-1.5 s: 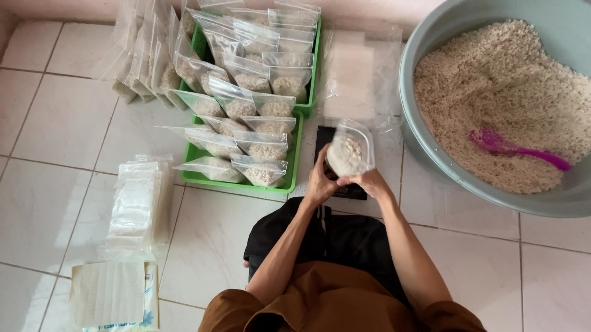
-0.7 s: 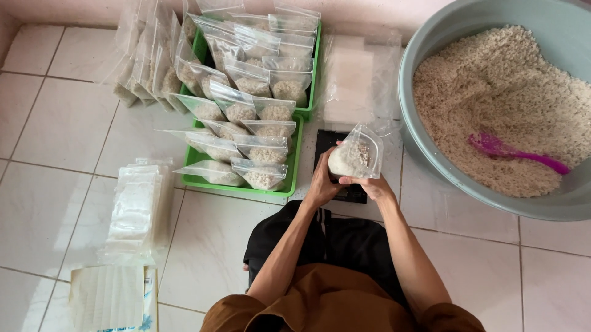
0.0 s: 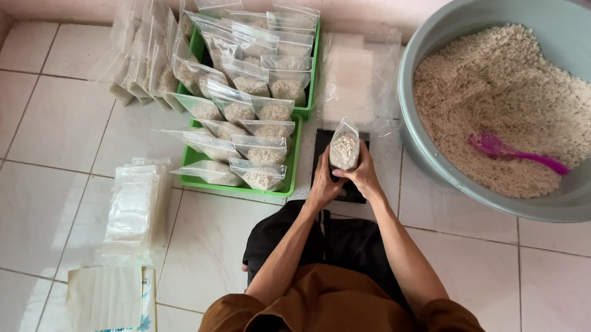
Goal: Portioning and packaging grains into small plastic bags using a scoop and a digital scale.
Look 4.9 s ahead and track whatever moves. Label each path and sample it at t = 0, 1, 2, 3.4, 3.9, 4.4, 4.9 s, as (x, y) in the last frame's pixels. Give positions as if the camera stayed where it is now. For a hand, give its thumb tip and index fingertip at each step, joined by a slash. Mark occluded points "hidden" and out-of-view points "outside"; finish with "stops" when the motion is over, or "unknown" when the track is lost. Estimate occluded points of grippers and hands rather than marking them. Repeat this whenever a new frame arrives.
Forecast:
clear zip bag filled with grain: (344, 149) (344, 149) (362, 147) (411, 127) (365, 152) (348, 159) (345, 152)
left hand: (350, 174)/(332, 142) (352, 175)/(324, 137) (341, 169)/(327, 142) (340, 170)/(337, 157) (361, 188)/(341, 144) (354, 181)/(338, 146) (357, 180)/(338, 140)
right hand: (325, 174)/(344, 137) (338, 175)/(356, 132) (342, 166)/(362, 140) (415, 130)/(409, 122) (348, 163)/(372, 139) (339, 167)/(353, 132) (331, 183)/(352, 124)

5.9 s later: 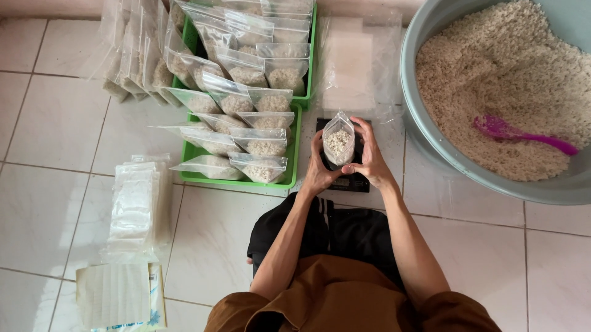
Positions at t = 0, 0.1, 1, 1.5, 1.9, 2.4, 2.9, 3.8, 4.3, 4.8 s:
clear zip bag filled with grain: (339, 143) (339, 144) (351, 150) (354, 160) (354, 163) stops
left hand: (354, 169)/(324, 127) (353, 169)/(324, 127) (355, 158)/(339, 134) (341, 147)/(342, 146) (351, 158)/(346, 146) (349, 150)/(349, 147) (364, 152)/(359, 147) (348, 156)/(348, 148) (349, 156)/(349, 145) (354, 160)/(356, 144)
right hand: (333, 175)/(351, 117) (333, 174)/(351, 117) (355, 145)/(372, 124) (375, 145)/(379, 147) (373, 152)/(379, 150) (372, 149)/(374, 154) (366, 154)/(368, 156) (376, 150)/(380, 159) (371, 151)/(376, 160) (369, 154)/(376, 162)

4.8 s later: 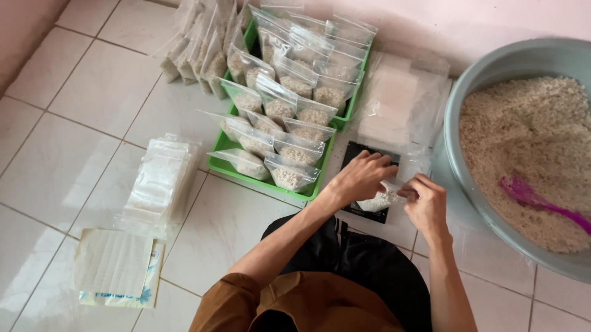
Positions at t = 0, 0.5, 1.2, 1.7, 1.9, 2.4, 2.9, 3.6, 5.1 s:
clear zip bag filled with grain: (379, 196) (373, 168) (247, 32) (263, 48) (259, 51) (269, 52) (266, 59) (255, 64) (255, 64)
left hand: (382, 189)/(388, 175) (381, 152)/(376, 150) outside (266, 35)/(266, 33) (247, 39)/(266, 35) (272, 42)/(276, 28) (276, 39)/(277, 32) (232, 52)/(227, 46) (250, 45)/(251, 51)
right hand: (399, 187)/(404, 196) (366, 184)/(407, 159) (330, 211)/(330, 214) stops

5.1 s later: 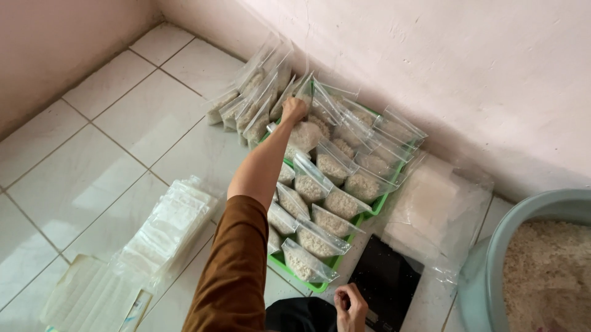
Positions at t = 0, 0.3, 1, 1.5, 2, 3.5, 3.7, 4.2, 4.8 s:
clear zip bag filled with grain: (303, 93) (310, 81) (312, 80) (328, 86) stops
clear plastic zip bag: hidden hidden hidden hidden hidden (425, 243) (430, 267) (440, 288) (430, 292)
left hand: (301, 102)/(300, 106) (302, 88)/(305, 90) (312, 89)/(309, 77) (309, 129)/(313, 117) (404, 248)/(427, 240) (427, 251)/(426, 249) (437, 265)/(432, 260) outside outside
right hand: (337, 299)/(335, 298) (334, 298)/(332, 296) (337, 297)/(336, 297) (345, 292)/(344, 292) (368, 295)/(367, 296) (402, 265)/(408, 244) (419, 274)/(422, 259) outside/(445, 324) (434, 331)/(434, 316)

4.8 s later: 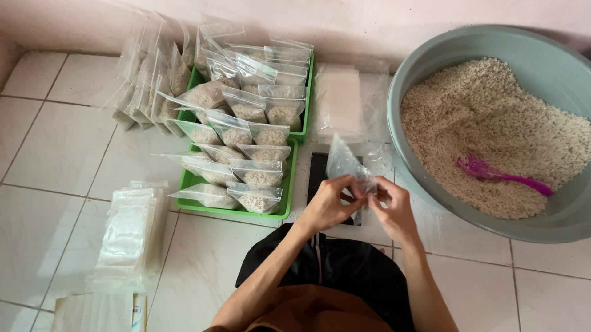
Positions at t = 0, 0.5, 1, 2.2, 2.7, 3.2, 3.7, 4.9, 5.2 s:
clear plastic zip bag: (348, 169) (356, 182) (377, 189) (488, 126) (474, 126) (473, 122) (476, 123) (486, 131) (484, 123)
magenta plastic scoop: (499, 175) (499, 175) (499, 175) (499, 175) (495, 181) (465, 150) (472, 165) (519, 119) (564, 133)
left hand: (368, 202)/(358, 199) (376, 240)/(379, 174) (382, 213)/(383, 163) (495, 154)/(492, 96) (485, 158)/(477, 102) (487, 154)/(476, 98) (488, 158)/(482, 98) (498, 164)/(487, 102) (486, 152)/(478, 98)
right hand: (365, 196)/(360, 186) (377, 193)/(370, 187) (387, 191)/(381, 185) (528, 154)/(540, 159) (518, 188)/(527, 181) (491, 148)/(494, 155) (495, 161)/(496, 170) (563, 108)/(576, 131) outside

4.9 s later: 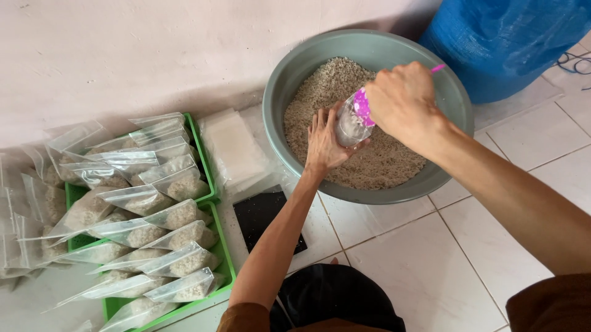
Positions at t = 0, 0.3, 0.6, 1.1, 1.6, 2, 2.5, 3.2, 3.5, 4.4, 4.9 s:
clear plastic zip bag: (353, 124) (348, 118) (346, 119) (344, 119) (353, 122) (356, 128) (351, 122) (342, 117) (341, 117) (356, 126) (355, 126)
magenta plastic scoop: (377, 100) (409, 96) (366, 145) (380, 157) (422, 113) (402, 103) (387, 91) (362, 149) (371, 160) (410, 108) (382, 107)
left hand: (373, 145)/(342, 101) (361, 139)/(335, 100) (357, 140)/(332, 100) (358, 139)/(330, 102) (364, 146)/(338, 105) (368, 148)/(339, 108) (360, 142)/(337, 107) (350, 133)/(326, 99) (351, 133)/(325, 100) (364, 147)/(339, 106) (366, 148)/(339, 107)
right hand: (386, 90)/(401, 104) (417, 97)/(427, 106) (376, 144)/(382, 146) (384, 156)/(384, 159) (439, 112)/(437, 121) (423, 92)/(428, 103) (403, 93)/(410, 104) (369, 149)/(372, 148) (372, 159)/(372, 162) (431, 104)/(434, 118) (396, 101)/(409, 107)

